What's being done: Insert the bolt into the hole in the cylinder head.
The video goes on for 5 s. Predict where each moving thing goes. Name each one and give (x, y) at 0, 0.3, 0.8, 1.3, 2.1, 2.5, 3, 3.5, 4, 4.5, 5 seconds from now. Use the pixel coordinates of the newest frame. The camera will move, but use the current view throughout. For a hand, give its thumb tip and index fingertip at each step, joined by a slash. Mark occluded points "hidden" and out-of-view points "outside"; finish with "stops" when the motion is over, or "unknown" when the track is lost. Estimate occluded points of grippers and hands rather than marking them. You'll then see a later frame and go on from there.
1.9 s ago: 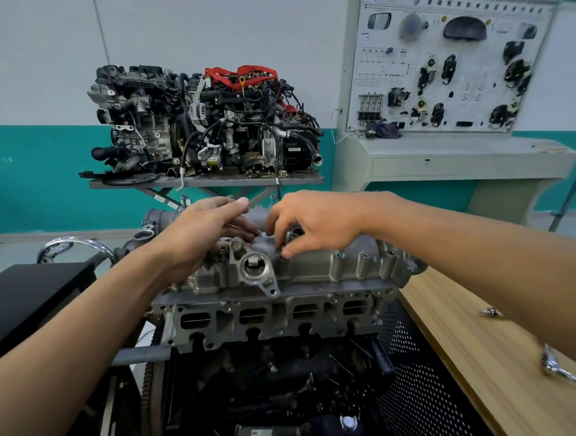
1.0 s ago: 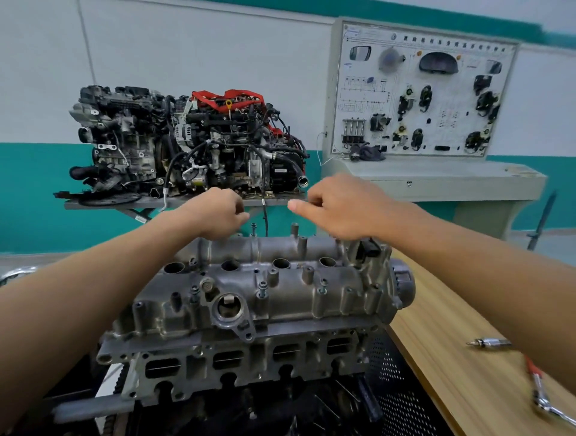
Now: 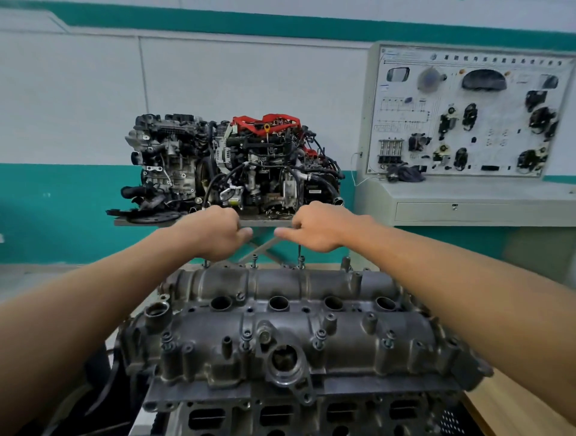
long steel bolt: (206, 263) (206, 263) (200, 265) (202, 262) (202, 262) (207, 261) (213, 251) (203, 250) (202, 260) (204, 266) (202, 267)
left hand: (252, 227)/(226, 241) (192, 249)/(186, 258) (184, 296)/(192, 300) (186, 294)/(194, 297) (210, 237)/(201, 236) (211, 256)/(204, 254) (214, 230)/(208, 234) (203, 226)/(203, 232) (189, 267)/(185, 261) (183, 268)/(181, 261) (183, 268)/(181, 262)
right hand: (272, 229)/(304, 241) (251, 260)/(252, 255) (198, 258)/(215, 253) (196, 204)/(240, 227) (297, 246)/(342, 255) (309, 245)/(350, 260) (295, 243)/(333, 259) (251, 241)/(289, 257) (198, 247)/(201, 241) (196, 252)/(220, 255) (184, 252)/(218, 253)

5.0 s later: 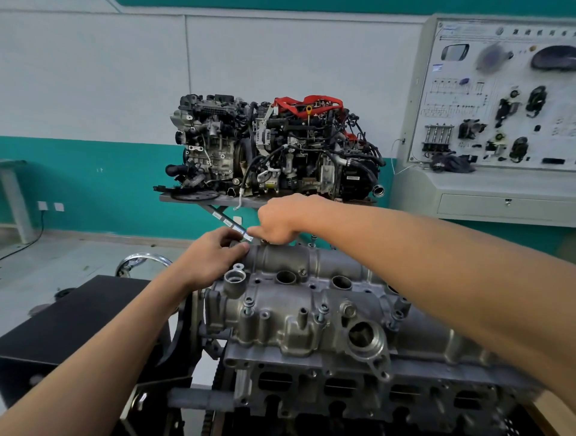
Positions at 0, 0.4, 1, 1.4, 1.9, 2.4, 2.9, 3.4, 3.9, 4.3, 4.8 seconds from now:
left hand: (247, 241)/(243, 236) (247, 241)/(243, 236) (248, 243)/(246, 238) (247, 244)/(244, 239) (248, 245)/(245, 241) (248, 245)/(245, 242) (260, 234)/(254, 210) (294, 254)/(270, 222) (294, 256)/(261, 228) stops
right hand: (246, 227)/(277, 229) (244, 222)/(277, 228) (307, 240)/(313, 233) (297, 211)/(332, 223) (351, 219)/(379, 225) (361, 212)/(386, 218) (361, 218)/(378, 225) (361, 227)/(373, 231) (343, 234)/(381, 245) (346, 240)/(383, 243) (350, 242)/(375, 246)

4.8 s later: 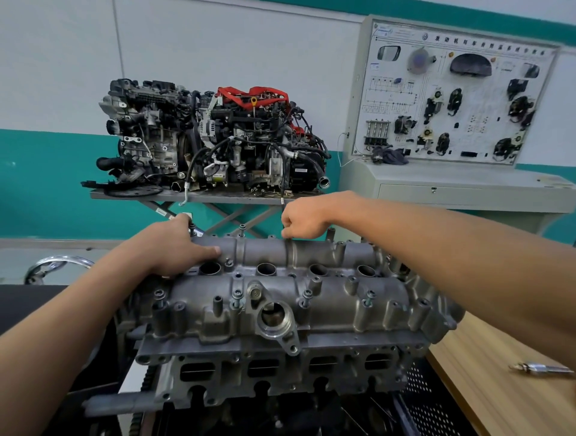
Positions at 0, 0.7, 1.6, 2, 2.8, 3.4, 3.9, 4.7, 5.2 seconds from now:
left hand: (222, 246)/(189, 222) (222, 247)/(188, 223) (224, 248)/(192, 226) (222, 249)/(187, 227) outside outside outside outside outside
right hand: (279, 231)/(304, 233) (262, 221)/(288, 221) (221, 224)/(255, 224) (232, 220)/(253, 228) outside outside outside outside outside

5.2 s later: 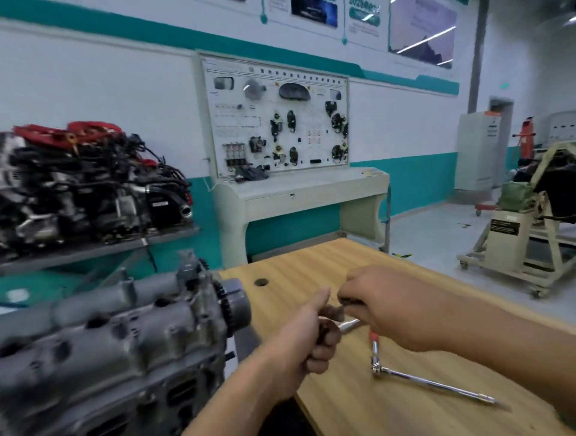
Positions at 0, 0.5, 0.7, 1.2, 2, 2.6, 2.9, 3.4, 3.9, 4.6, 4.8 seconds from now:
short steel bolt: (343, 304) (79, 253) (103, 299) (120, 294) (136, 300) (130, 310) (129, 312) stops
short steel bolt: (328, 315) outside outside (39, 299) (50, 326) (52, 335) (52, 334) (52, 335) (52, 335) (58, 338) (61, 337)
left hand: (330, 290)/(338, 318) (37, 247)/(46, 261) (10, 260)/(41, 261) (91, 301)/(68, 300) (85, 331)/(75, 330) (73, 337)/(77, 329) (68, 339)/(72, 327) (72, 335)/(88, 320) (77, 332)/(85, 329) (78, 332)/(79, 327) (77, 333)/(71, 333)
right hand: (338, 304)/(347, 311) (93, 264)/(103, 257) (112, 290)/(106, 299) (120, 309)/(120, 307) (136, 303)/(143, 306) (130, 314)/(127, 312) (136, 311)/(130, 311) (114, 288)/(152, 297) (119, 303)/(157, 302) (118, 307)/(152, 307) (125, 310)/(150, 309)

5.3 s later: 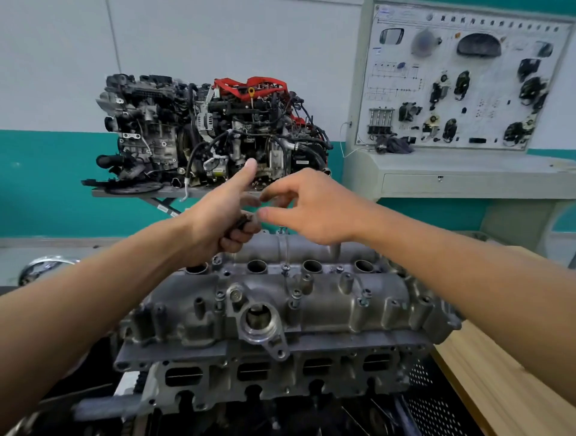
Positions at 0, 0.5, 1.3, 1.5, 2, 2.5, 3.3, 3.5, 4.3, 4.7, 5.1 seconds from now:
short steel bolt: (253, 218) (244, 238) (231, 268) (228, 273) (218, 270) (217, 266) (215, 270) (219, 270) (219, 269) (220, 271) hidden
short steel bolt: (240, 224) (217, 235) (178, 253) (170, 266) (172, 270) (168, 270) hidden hidden hidden hidden hidden
left hand: (256, 162)/(274, 211) (221, 186)/(221, 221) (182, 247)/(188, 240) (176, 261)/(180, 253) (179, 272)/(176, 264) (159, 264)/(162, 264) (185, 269)/(161, 266) (179, 269)/(166, 265) (172, 267)/(168, 260) (182, 269)/(154, 266) (173, 247)/(159, 267)
right hand: (256, 211)/(261, 217) (204, 231)/(210, 237) (229, 261)/(223, 257) (219, 273)/(227, 270) (212, 269)/(241, 268) (216, 261)/(245, 260) (213, 264)/(240, 262) (226, 260)/(244, 264) (231, 260)/(245, 267) (230, 263)/(241, 265) (166, 228)/(204, 271)

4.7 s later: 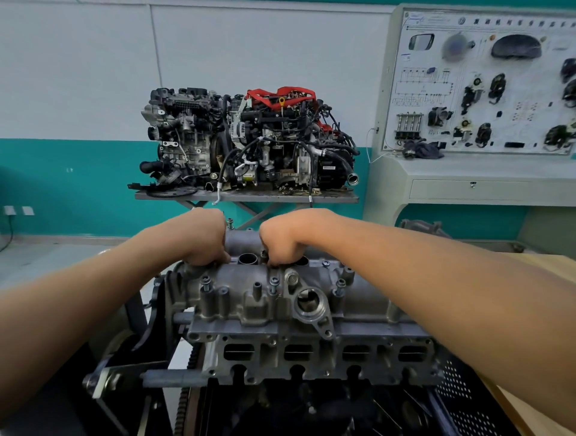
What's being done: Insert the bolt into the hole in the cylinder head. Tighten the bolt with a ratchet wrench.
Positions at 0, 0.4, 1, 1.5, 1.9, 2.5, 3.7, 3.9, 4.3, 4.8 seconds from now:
red-handled ratchet wrench with extension: hidden hidden hidden outside outside (547, 407) (403, 94) (396, 101) (453, 128) outside
left hand: (234, 259)/(212, 255) (230, 239)/(217, 256) (214, 238)/(221, 240) (548, 250)/(550, 256) outside outside (441, 81)/(452, 96) (418, 72)/(437, 109) (508, 91)/(517, 130) outside
right hand: (275, 256)/(286, 258) (232, 221)/(261, 259) (245, 236)/(271, 273) (569, 278)/(572, 326) outside outside (460, 91)/(457, 88) (442, 101)/(433, 85) (521, 121)/(491, 102) outside

